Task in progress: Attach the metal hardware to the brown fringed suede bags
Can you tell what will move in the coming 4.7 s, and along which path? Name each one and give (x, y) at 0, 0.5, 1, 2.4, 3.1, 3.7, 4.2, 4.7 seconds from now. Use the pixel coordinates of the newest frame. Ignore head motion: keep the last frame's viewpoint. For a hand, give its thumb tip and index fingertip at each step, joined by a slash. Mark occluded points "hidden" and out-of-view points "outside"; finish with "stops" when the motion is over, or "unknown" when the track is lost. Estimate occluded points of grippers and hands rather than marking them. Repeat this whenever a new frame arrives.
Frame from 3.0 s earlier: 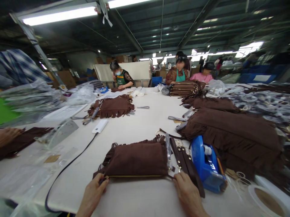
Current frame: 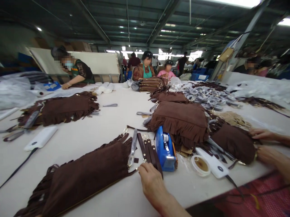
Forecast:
brown fringed suede bag: (88, 178) hidden hidden (76, 179) (76, 179) (76, 178) (77, 178) (78, 177)
short plastic-wrapped wrist strap with clasp: (133, 146) (131, 145) (140, 147) (149, 186) hidden hidden hidden hidden
right hand: (144, 171)/(139, 173) (124, 165)/(125, 166) (117, 173)/(119, 169) (129, 172)/(126, 171) (128, 174)/(126, 172) (129, 174)/(128, 172) (129, 174)/(126, 172) (126, 166)/(125, 167)

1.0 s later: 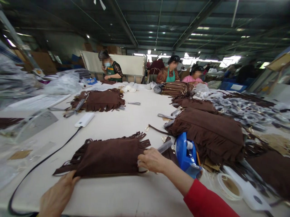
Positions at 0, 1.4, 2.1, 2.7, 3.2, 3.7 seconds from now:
short plastic-wrapped wrist strap with clasp: (164, 147) (170, 186) hidden hidden hidden hidden
right hand: (141, 164)/(141, 161) (149, 167)/(146, 165) (148, 169)/(146, 166) (149, 168)/(147, 167) (148, 169)/(145, 166) (146, 161)/(145, 161)

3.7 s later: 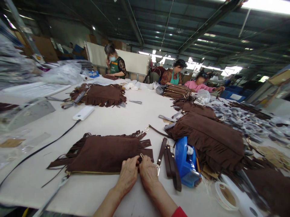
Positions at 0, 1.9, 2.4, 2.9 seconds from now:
brown fringed suede bag: (106, 154) (95, 140) (109, 133) (122, 127)
long plastic-wrapped shoulder strap with clasps: (50, 199) hidden (129, 133) (129, 134)
left hand: (135, 168)/(140, 158) (88, 121)/(90, 121) unknown

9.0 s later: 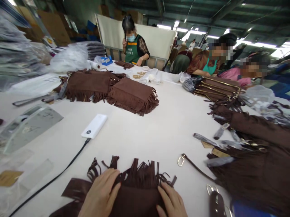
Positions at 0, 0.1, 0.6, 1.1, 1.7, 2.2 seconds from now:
brown fringed suede bag: (134, 198) (132, 205) outside outside outside outside
left hand: (119, 182)/(120, 171) (113, 200)/(113, 182) outside/(85, 207) outside outside outside
right hand: (158, 203)/(156, 187) (159, 202)/(157, 184) outside outside outside outside

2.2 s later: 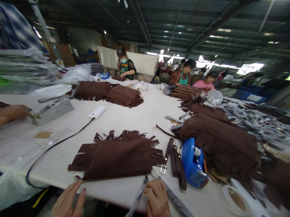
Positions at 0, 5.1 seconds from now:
right hand: (150, 198)/(143, 192) (175, 197)/(171, 201)

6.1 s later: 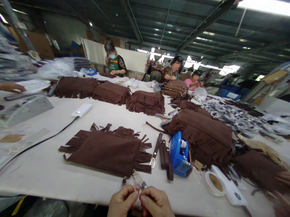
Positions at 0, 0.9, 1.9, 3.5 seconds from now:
brown fringed suede bag: (106, 153) (106, 153) (90, 162) (80, 165)
brown paper hang tag with white string: (135, 196) (136, 208) (111, 207) hidden
right hand: (141, 195)/(139, 201) (146, 188)/(145, 196) (112, 188)/(110, 195) (96, 194)/(91, 201)

